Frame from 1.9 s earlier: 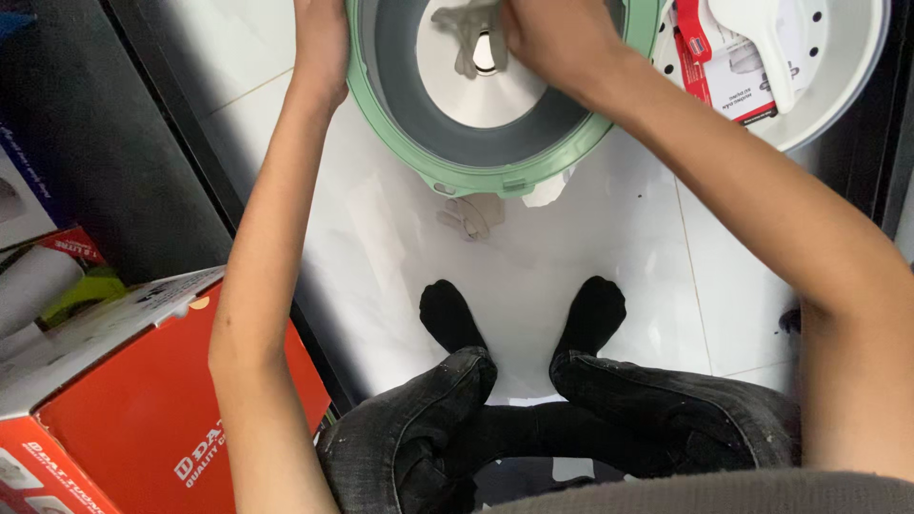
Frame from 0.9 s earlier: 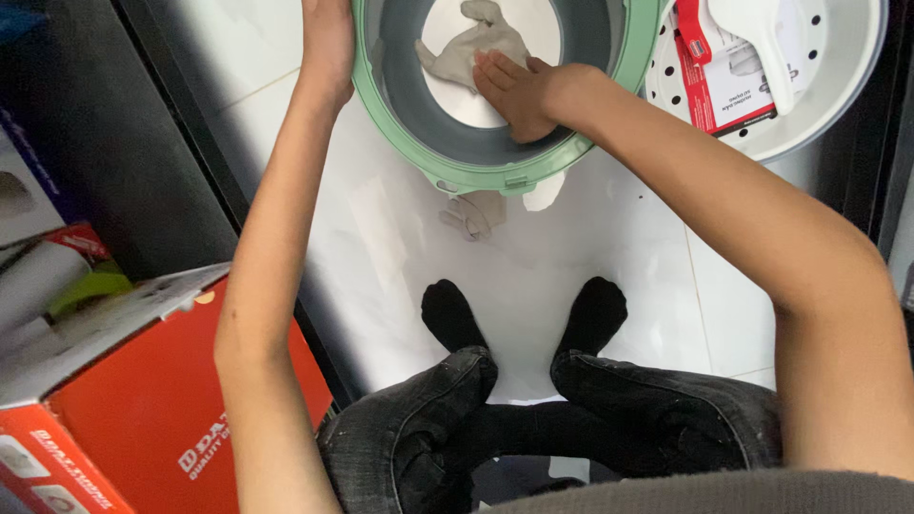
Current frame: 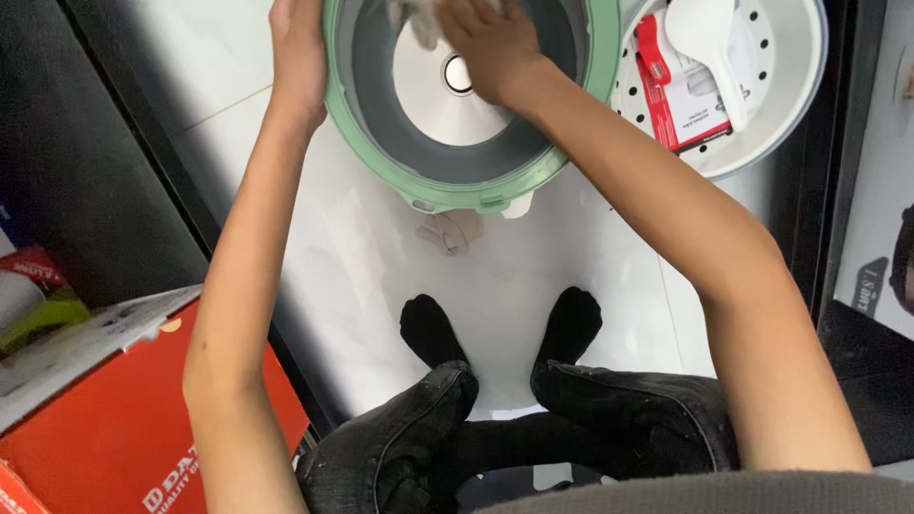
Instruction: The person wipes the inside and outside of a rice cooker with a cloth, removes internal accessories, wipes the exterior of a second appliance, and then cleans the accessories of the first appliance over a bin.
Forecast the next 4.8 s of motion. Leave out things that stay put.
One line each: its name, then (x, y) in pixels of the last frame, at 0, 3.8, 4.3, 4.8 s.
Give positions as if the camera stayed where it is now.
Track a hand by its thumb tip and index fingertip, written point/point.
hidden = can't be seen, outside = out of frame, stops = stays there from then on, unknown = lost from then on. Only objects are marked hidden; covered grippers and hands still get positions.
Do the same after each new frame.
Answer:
off-white cloth: (426, 17) (516, 28) (441, 28) (432, 30)
left hand: outside (332, 5)/(349, 19) outside outside
right hand: (489, 61)/(440, 4) (504, 86)/(508, 14) (461, 96)/(429, 47) (430, 79)/(436, 21)

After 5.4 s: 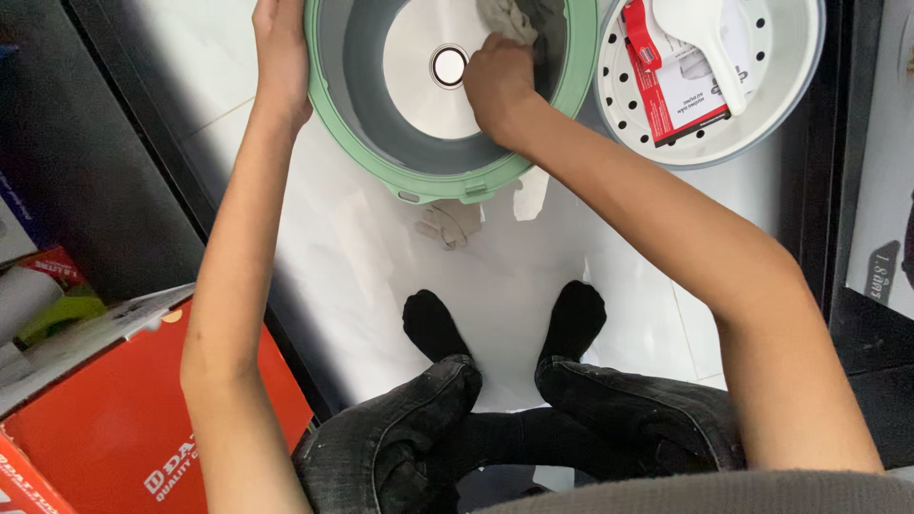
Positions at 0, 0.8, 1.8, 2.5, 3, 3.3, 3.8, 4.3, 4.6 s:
off-white cloth: (507, 20) (411, 88) (442, 120) (438, 131) (434, 140) outside (432, 149) (537, 82) (379, 106)
right hand: (502, 104)/(499, 77) (435, 130)/(403, 97) (467, 138)/(482, 130) (525, 108)/(527, 102) (460, 148)/(465, 157) (352, 24)/(352, 32) (432, 128)/(448, 131) (499, 124)/(502, 109) (402, 114)/(402, 118)

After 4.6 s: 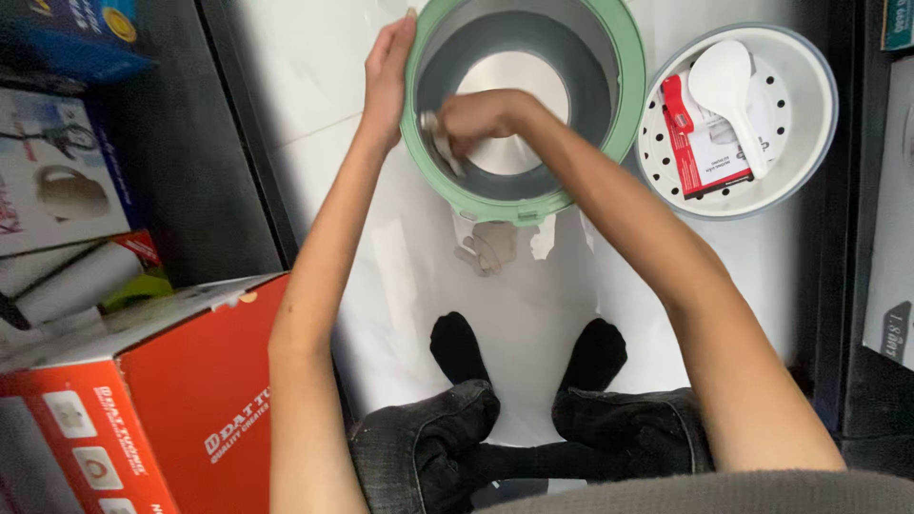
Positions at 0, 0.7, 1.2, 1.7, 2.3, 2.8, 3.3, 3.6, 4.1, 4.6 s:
inner pot with steamer tray, paddle and leaflet: (735, 121) (735, 121) (735, 121) (735, 121) (735, 121) (735, 121) (735, 121) (758, 51) (773, 60) (789, 52)
off-white cloth: (440, 140) (503, 160) (545, 27) (521, 45) (487, 71) outside (803, 99) (772, 165) (765, 153) (804, 126)
left hand: (405, 24)/(424, 22) (413, 4)/(422, 32) outside (406, 2)/(413, 12) outside outside (667, 117)/(639, 95) (626, 80)/(596, 60) (639, 94)/(622, 34) (659, 90)/(620, 54)
right hand: (459, 149)/(459, 152) (502, 165)/(510, 162) (572, 64)/(554, 7) (535, 134)/(544, 125) (513, 21)/(493, 49) outside (820, 62)/(837, 59) (777, 102)/(792, 110) (790, 96)/(797, 106) (826, 68)/(838, 68)

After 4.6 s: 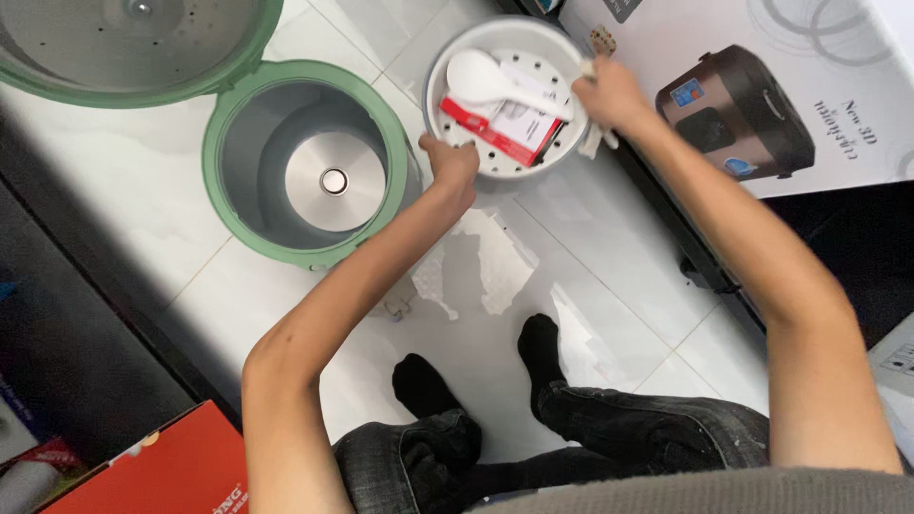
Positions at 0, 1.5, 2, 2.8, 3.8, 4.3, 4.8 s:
green and white rice cooker: (307, 166) (307, 166) (307, 166) (307, 166) (307, 166) (307, 166) (344, 228)
inner pot with steamer tray, paddle and leaflet: (510, 99) (279, 176) (286, 192) (309, 197) (322, 214) stops
off-white cloth: (596, 126) (437, 152) (436, 179) (441, 198) (439, 109) (431, 140) (421, 180)
left hand: (471, 150)/(432, 138) (255, 200)/(185, 154) (268, 227)/(215, 186) (291, 247)/(241, 208) unknown
right hand: (579, 83)/(591, 78) (405, 101)/(401, 104) (397, 145)/(407, 148) (401, 185)/(428, 180) (439, 98)/(455, 101) unknown

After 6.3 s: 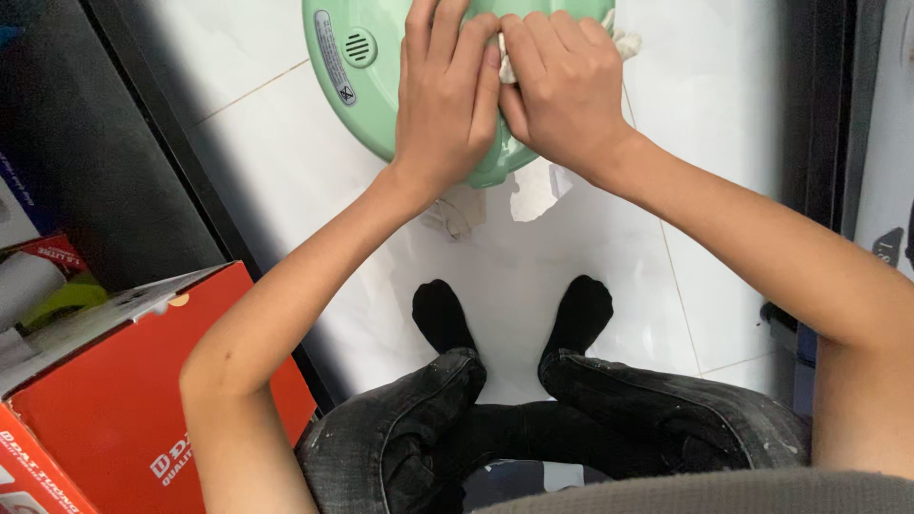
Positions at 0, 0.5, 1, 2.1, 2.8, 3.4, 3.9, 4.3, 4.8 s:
green and white rice cooker: (460, 64) (461, 51) (461, 51) (461, 51) (461, 51) (461, 51) (461, 51) outside outside
off-white cloth: (614, 43) (571, 47) (531, 50) hidden (554, 29) (584, 12) (533, 20) (555, 19) hidden
off-white cloth: (456, 213) (456, 213) (460, 221) (474, 154) (401, 81) (416, 29) (430, 59) (430, 140) outside
left hand: (492, 55)/(496, 26) (489, 153)/(495, 139) (461, 231)/(470, 206) (453, 122)/(459, 128) (386, 34)/(356, 61) (409, 29)/outside (433, 6)/outside outside outside

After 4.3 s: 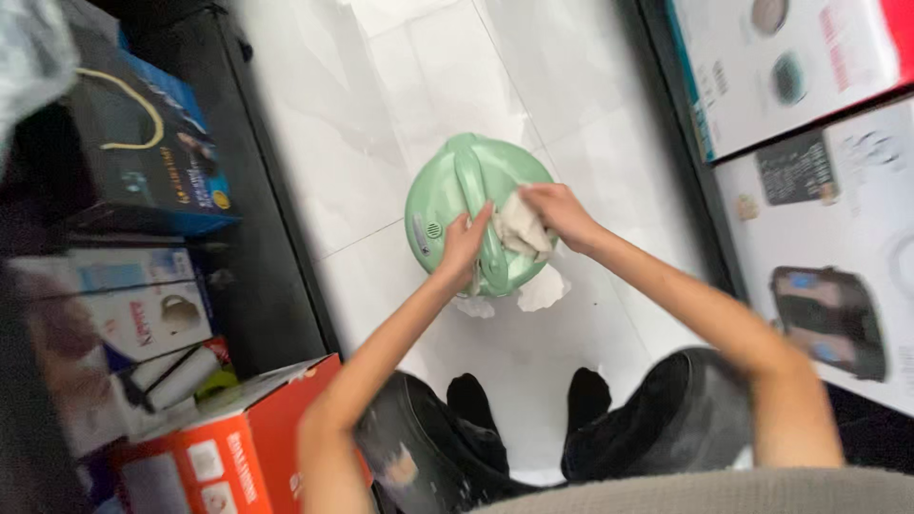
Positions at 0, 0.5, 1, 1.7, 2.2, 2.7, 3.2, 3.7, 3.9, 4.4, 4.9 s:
green and white rice cooker: (481, 214) (478, 215) (488, 197) hidden hidden hidden hidden hidden hidden hidden hidden
off-white cloth: (471, 271) (497, 215) (517, 180) hidden hidden hidden hidden hidden hidden hidden hidden
left hand: (486, 207)/(489, 214) (481, 188)/(492, 202) (493, 137)/(510, 163) unknown
right hand: (525, 192)/(520, 208) (570, 201)/(565, 219) (562, 190)/(538, 188) unknown

